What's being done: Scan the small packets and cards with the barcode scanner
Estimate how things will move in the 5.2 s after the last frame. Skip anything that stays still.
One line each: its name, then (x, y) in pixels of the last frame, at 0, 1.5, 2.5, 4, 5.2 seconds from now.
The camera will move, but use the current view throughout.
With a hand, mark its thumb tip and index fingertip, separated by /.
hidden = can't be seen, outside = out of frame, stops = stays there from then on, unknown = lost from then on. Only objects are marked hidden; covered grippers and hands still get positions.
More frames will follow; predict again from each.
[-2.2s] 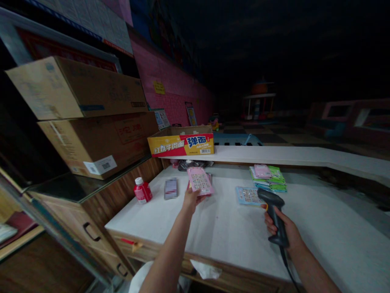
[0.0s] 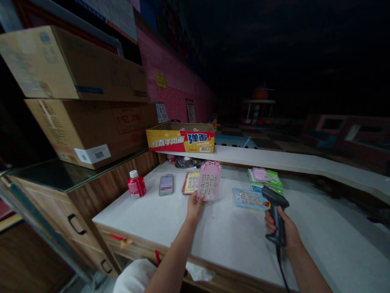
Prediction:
black barcode scanner: (277, 212) (283, 214) (279, 218) (241, 227) (277, 211)
pink sticker packet: (209, 181) (255, 195) (251, 198) stops
yellow sticker packet: (193, 182) (193, 182) (197, 185) (209, 179) (222, 187)
left hand: (205, 195)/(204, 191) (239, 198)/(236, 191) (194, 193)/(188, 195) (205, 192)/(204, 189) (209, 192)/(207, 191)
right hand: (277, 207)/(266, 206) (285, 208)/(273, 209) (279, 211)/(269, 211) (229, 218)/(233, 225) (278, 207)/(268, 207)

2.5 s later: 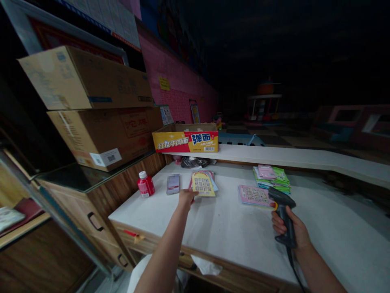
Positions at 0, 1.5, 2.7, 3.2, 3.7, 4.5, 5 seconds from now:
black barcode scanner: (284, 214) (245, 223) (282, 207) (285, 207) (285, 206) (283, 208) (283, 208)
yellow sticker packet: (203, 184) (214, 177) (225, 185) (253, 192) stops
left hand: (200, 192)/(194, 193) (210, 190)/(209, 188) (214, 190)/(212, 189) (240, 182)/(235, 184) (249, 202)/(247, 193) (208, 186)/(197, 183) unknown
right hand: (284, 207)/(274, 208) (234, 214)/(238, 221) (282, 203)/(272, 203) (287, 201)/(276, 203) (287, 200)/(276, 202) (284, 202)/(275, 204) (283, 203)/(275, 204)

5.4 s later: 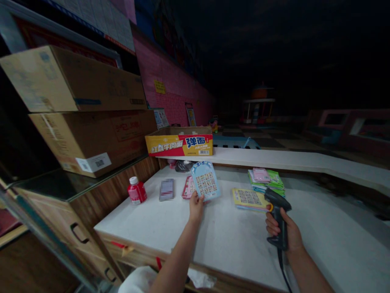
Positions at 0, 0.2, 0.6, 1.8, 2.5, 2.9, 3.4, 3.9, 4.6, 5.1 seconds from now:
black barcode scanner: (278, 214) (275, 216) (245, 226) (264, 218) (275, 215) (275, 215) (276, 215) (274, 217) (273, 219) (272, 220)
light blue sticker packet: (206, 181) (207, 181) (207, 182) (211, 181) (233, 193) (249, 199) stops
pink sticker packet: (190, 187) (190, 187) (190, 187) (190, 187) (190, 187) (190, 187) (190, 187) (190, 187) (197, 186) (206, 184)
left hand: (206, 194)/(203, 190) (206, 194)/(203, 190) (205, 195)/(202, 191) (208, 194)/(205, 193) (222, 187)/(221, 186) (236, 187)/(231, 189) (246, 206)/(243, 199) (229, 195)/(227, 191) (191, 195)/(188, 194) (209, 196)/(206, 192)
right hand: (279, 209)/(271, 211) (274, 209)/(266, 213) (234, 218)/(237, 220) (262, 210)/(255, 215) (278, 208)/(268, 213) (278, 208)/(267, 211) (278, 207)/(267, 210) (276, 209)/(266, 212) (273, 211)/(264, 215) (272, 212)/(263, 215)

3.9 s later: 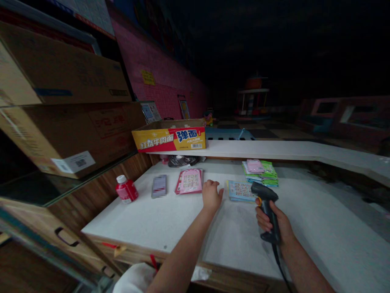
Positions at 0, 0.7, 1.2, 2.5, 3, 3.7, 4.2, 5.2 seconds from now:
black barcode scanner: (267, 209) (266, 212) (264, 212) (232, 218) (257, 209) (272, 207) (273, 206) (270, 208)
pink sticker packet: (191, 181) (191, 181) (199, 179) (200, 176) (199, 177) (223, 188) (242, 190) (240, 192)
left hand: (222, 190)/(220, 185) (184, 191)/(180, 190) (201, 192)/(199, 188) (199, 191)/(197, 189) (200, 191)/(197, 189) (209, 188)/(208, 188) (227, 179)/(225, 185) (217, 188)/(215, 182)
right hand: (268, 201)/(259, 205) (265, 204)/(257, 207) (264, 204)/(256, 207) (221, 213)/(226, 216) (254, 202)/(249, 206) (275, 201)/(264, 203) (278, 201)/(265, 201) (272, 202)/(262, 203)

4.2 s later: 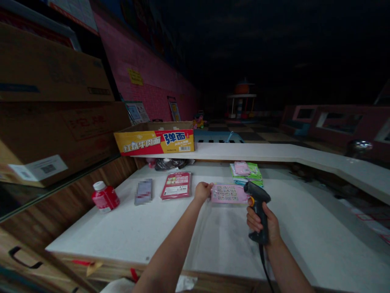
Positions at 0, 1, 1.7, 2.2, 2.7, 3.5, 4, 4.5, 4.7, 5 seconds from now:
black barcode scanner: (258, 208) (256, 211) (254, 213) (253, 214) (224, 220) (221, 222) (248, 214) stops
red sticker packet: (177, 185) (177, 185) (175, 189) (183, 182) (185, 183) (183, 183) (182, 184) (190, 188) (193, 187) (210, 187)
left hand: (215, 183)/(213, 189) (205, 192)/(203, 187) (171, 198)/(161, 197) (175, 195)/(176, 192) (176, 196)/(178, 192) (177, 195)/(179, 192) (177, 196)/(177, 193) (180, 195)/(179, 194) (184, 193)/(182, 192) (197, 183)/(197, 185)
right hand: (262, 203)/(251, 204) (257, 205)/(248, 206) (255, 205)/(246, 209) (253, 207)/(245, 210) (214, 215)/(217, 215) (209, 217)/(216, 221) (248, 207)/(241, 211) (250, 209)/(241, 213) (249, 207)/(242, 210) (253, 208)/(244, 211)

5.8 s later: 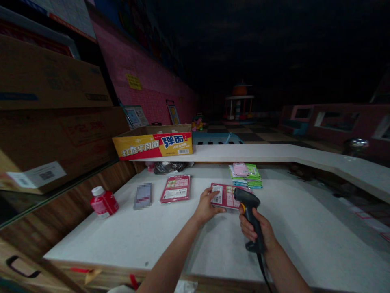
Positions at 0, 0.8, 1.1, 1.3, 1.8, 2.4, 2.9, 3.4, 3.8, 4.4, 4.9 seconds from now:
black barcode scanner: (250, 215) (249, 217) (249, 218) (248, 217) (246, 220) (225, 231) (224, 230) (255, 219) (258, 217) (260, 215) (261, 215)
red sticker packet: (177, 188) (177, 188) (176, 191) (179, 189) (186, 184) (187, 184) (188, 185) (192, 188) (197, 201) (230, 195) (233, 196)
left hand: (226, 212)/(220, 193) (174, 196)/(165, 194) (169, 200)/(159, 200) unknown
right hand: (252, 209)/(242, 213) (249, 211)/(242, 215) (249, 211)/(242, 216) (248, 211)/(241, 215) (243, 213)/(239, 219) (211, 225)/(217, 226) (211, 223)/(218, 226) (254, 211)/(252, 221) (260, 210)/(251, 215) (264, 209)/(253, 213) (263, 208)/(253, 212)

